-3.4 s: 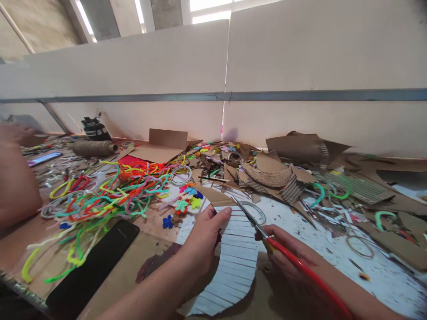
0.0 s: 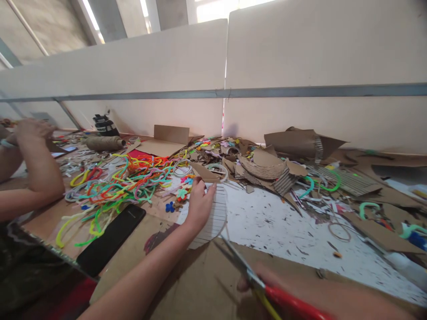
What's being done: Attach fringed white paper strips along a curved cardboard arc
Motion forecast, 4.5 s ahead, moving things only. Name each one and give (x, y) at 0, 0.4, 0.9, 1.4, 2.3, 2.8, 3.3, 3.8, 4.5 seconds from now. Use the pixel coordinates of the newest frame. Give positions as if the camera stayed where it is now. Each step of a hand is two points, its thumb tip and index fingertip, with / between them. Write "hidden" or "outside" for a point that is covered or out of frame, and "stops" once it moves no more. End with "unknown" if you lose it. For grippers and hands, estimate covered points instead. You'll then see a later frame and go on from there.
curved cardboard arc with white strips: (214, 216) (210, 213) (216, 227) (216, 233) (224, 227) stops
thin white tape roll: (216, 173) (214, 170) (232, 188) (236, 191) hidden hidden hidden hidden hidden
left hand: (214, 184)/(215, 188) (212, 184)/(205, 192) (226, 202)/(223, 204) (229, 206)/(231, 205) (231, 203)/(232, 200) (230, 201)/(232, 201) (226, 197)/(228, 204) (225, 195)/(222, 206) (223, 194)/(223, 206)

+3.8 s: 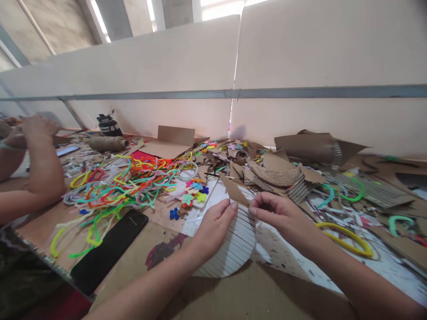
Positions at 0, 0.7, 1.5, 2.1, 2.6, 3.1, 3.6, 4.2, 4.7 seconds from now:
left hand: (238, 204)/(234, 217) (237, 203)/(236, 216) (235, 201)/(233, 214) (230, 198)/(231, 209) (230, 198)/(232, 209) (231, 198)/(234, 209) (238, 202)/(234, 219) (247, 208)/(245, 213) (245, 208)/(239, 211)
right hand: (248, 209)/(252, 214) (248, 209)/(253, 214) (248, 210)/(250, 212) (249, 207)/(246, 194) (248, 207)/(248, 195) (248, 208)/(247, 202) (246, 212)/(255, 217) (246, 211)/(252, 220) (244, 212)/(249, 220)

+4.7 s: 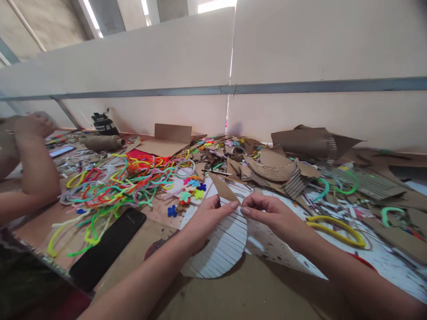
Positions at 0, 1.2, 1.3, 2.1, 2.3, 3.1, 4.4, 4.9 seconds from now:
curved cardboard arc with white strips: (230, 242) (216, 227) (215, 227) (227, 239) (236, 250) (244, 256) (238, 249) (234, 247)
red and yellow handled scissors: (311, 223) hidden hidden (293, 250) (293, 248) (289, 243) hidden hidden
left hand: (241, 203)/(235, 207) (215, 188)/(215, 195) (214, 187)/(216, 196) (219, 190)/(232, 199) (227, 195)/(236, 200) (234, 198)/(243, 201) (230, 196)/(235, 190) (234, 199)/(238, 194)

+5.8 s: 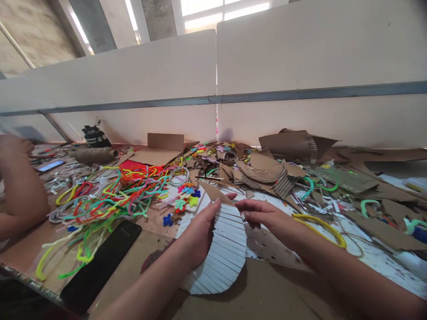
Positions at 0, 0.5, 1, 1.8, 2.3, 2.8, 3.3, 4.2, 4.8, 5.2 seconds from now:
curved cardboard arc with white strips: (228, 247) (226, 245) (231, 255) (240, 261) (241, 260) (241, 260) (240, 259) (237, 255) stops
left hand: (221, 199)/(231, 197) (222, 200)/(229, 200) (230, 209)/(231, 213) (242, 222)/(246, 210) (240, 219)/(243, 215) (236, 220)/(243, 216) (233, 211)/(235, 221) (228, 210)/(229, 221) (227, 209)/(226, 221) (227, 210)/(225, 222)
right hand: (237, 215)/(228, 211) (246, 219)/(251, 220) (251, 213)/(256, 217) (244, 217)/(249, 222) (243, 217)/(249, 223) (244, 217)/(248, 223) (245, 217)/(248, 223) (244, 214)/(241, 216) (245, 217)/(246, 209) (245, 219)/(246, 210)

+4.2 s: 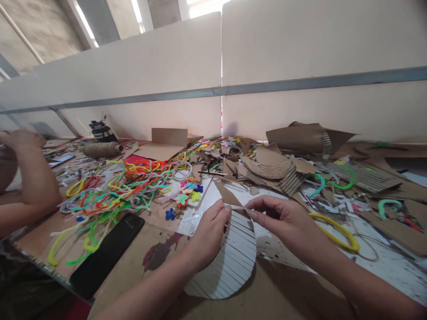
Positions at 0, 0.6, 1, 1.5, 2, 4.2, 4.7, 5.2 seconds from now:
curved cardboard arc with white strips: (238, 252) (237, 252) (237, 252) (236, 252) (235, 246) (224, 247) (226, 252) (232, 256)
red and yellow handled scissors: (312, 221) (312, 221) (312, 221) (312, 221) (312, 221) (299, 221) (302, 217) (285, 244)
left hand: (230, 206)/(230, 218) (229, 205)/(227, 218) (228, 206)/(226, 219) (229, 206)/(229, 218) (231, 204)/(233, 214) (227, 203)/(219, 204) (226, 203)/(219, 204) (228, 205)/(221, 208)
right hand: (246, 211)/(244, 213) (247, 214)/(249, 205) (248, 216)/(249, 207) (245, 218)/(248, 208) (245, 209)/(247, 213) (327, 243)/(303, 217) (323, 234)/(299, 212) (311, 268)/(281, 241)

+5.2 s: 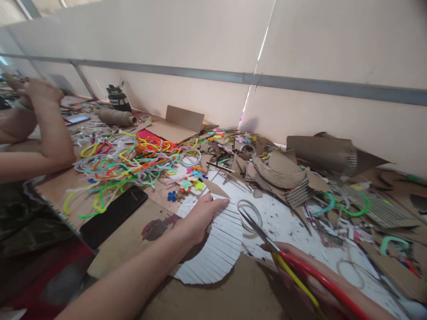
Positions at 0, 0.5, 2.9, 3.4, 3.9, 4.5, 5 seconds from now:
curved cardboard arc with white strips: (223, 248) (232, 258) (235, 262) (228, 255) (232, 258) stops
red and yellow handled scissors: (277, 252) (273, 249) hidden hidden hidden (307, 255) (307, 255)
thin white tape roll: (250, 217) (250, 217) (250, 217) (250, 217) (250, 217) (257, 222) (264, 226)
left hand: (230, 202)/(223, 203) (239, 211)/(232, 210) (249, 224)/(253, 216) (242, 214)/(245, 205) (246, 221)/(251, 211) (244, 223)/(247, 209) (249, 216)/(250, 207)
right hand: (294, 277)/(272, 246) (283, 264)/(260, 241) unknown

